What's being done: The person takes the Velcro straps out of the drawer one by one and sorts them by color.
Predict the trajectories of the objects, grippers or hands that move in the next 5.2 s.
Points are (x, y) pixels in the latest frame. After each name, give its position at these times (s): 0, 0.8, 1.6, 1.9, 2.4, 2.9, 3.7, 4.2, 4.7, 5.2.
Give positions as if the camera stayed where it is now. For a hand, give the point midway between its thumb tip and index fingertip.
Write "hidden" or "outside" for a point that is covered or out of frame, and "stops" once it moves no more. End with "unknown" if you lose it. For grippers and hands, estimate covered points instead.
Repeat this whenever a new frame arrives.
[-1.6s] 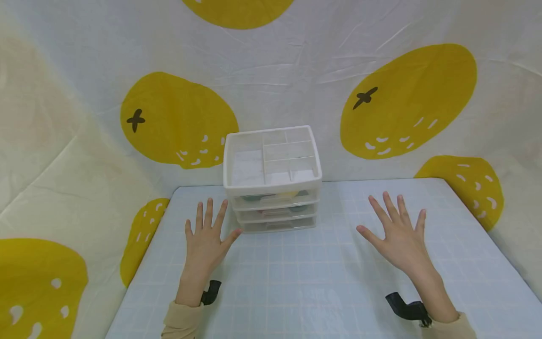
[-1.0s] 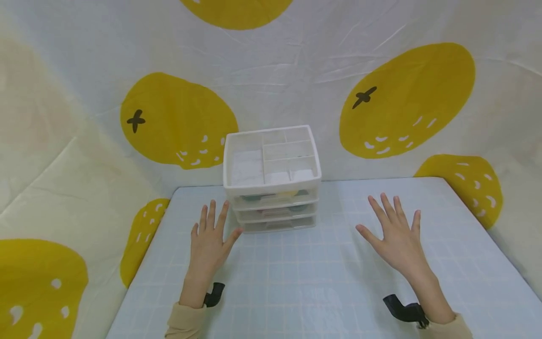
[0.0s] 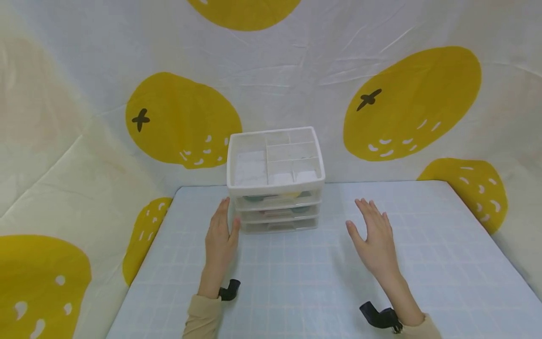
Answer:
left hand: (231, 209) (229, 204) (224, 192) (226, 190) stops
right hand: (353, 213) (326, 220) (306, 217) (295, 217) (285, 214) (279, 208) (276, 202) (279, 205) (280, 211) (280, 217)

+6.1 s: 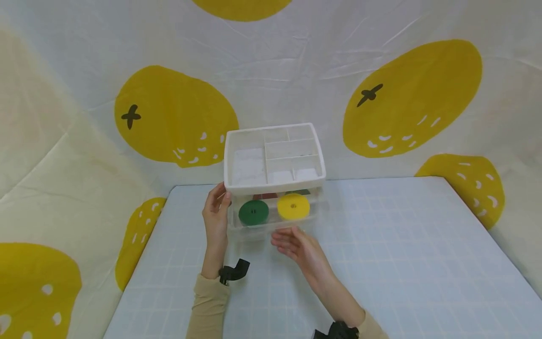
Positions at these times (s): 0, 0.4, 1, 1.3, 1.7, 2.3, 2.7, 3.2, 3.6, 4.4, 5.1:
clear plastic drawer: (277, 214) (278, 219) (279, 224) stops
yellow Velcro roll: (293, 206) (294, 211) (296, 217) (296, 217) stops
green Velcro roll: (253, 212) (253, 218) (255, 224) stops
right hand: (284, 229) (285, 236) (287, 242) (287, 244) (287, 246) (285, 247) (283, 250) (287, 267) (296, 267) (306, 234) (301, 219)

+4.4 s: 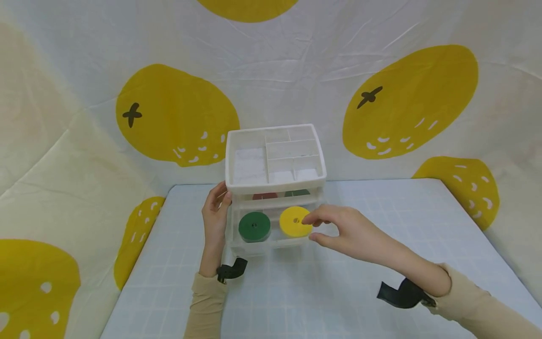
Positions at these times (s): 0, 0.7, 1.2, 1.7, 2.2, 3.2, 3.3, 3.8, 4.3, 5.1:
yellow Velcro roll: (296, 221) (296, 221) (297, 222) (295, 223) (296, 223) (296, 221) (296, 220) (297, 217) (302, 213) (335, 199)
right hand: (307, 233) (302, 218) (295, 223) (292, 228) (292, 229) (293, 226) (292, 225) (293, 223) (298, 218) (331, 203)

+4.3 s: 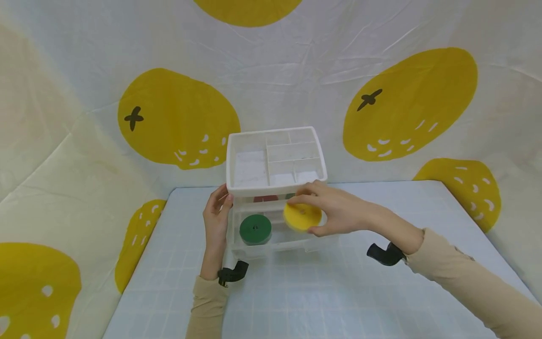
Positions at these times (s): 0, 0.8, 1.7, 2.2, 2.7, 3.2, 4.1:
yellow Velcro roll: (302, 215) (336, 201) (354, 196) (352, 197) (347, 202) (347, 205) (346, 207)
right hand: (298, 220) (332, 205) (350, 198) (348, 200) (345, 203) (344, 206) (343, 208)

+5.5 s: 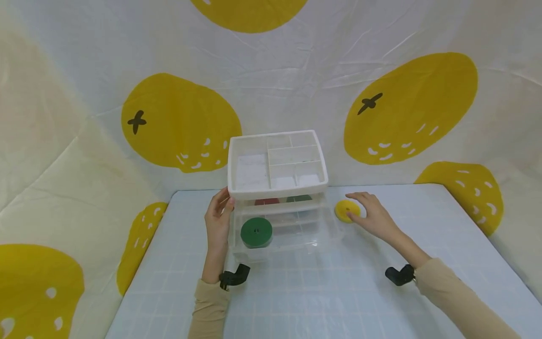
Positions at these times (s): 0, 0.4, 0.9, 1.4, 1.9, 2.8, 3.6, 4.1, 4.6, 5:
green Velcro roll: (256, 232) (256, 232) (256, 232) (256, 232) (256, 232) (256, 232) (255, 234) (254, 234) (258, 229) (271, 226)
right hand: (348, 206) (345, 204) (336, 202) (309, 207) (284, 216) (257, 232) (252, 240) (251, 240) (255, 235) (265, 231)

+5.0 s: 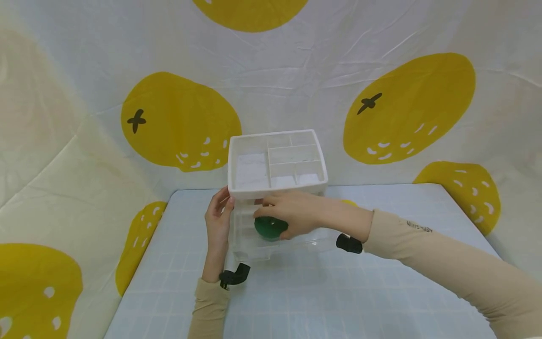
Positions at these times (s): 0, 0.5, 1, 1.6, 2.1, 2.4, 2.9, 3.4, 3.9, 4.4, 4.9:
green Velcro roll: (271, 225) (291, 217) (314, 210) (340, 207) (356, 211) (360, 218) (360, 228) (358, 235) stops
right hand: (265, 230) (284, 224) (309, 215) (337, 211) (353, 214) (357, 220) (358, 230) (355, 236) stops

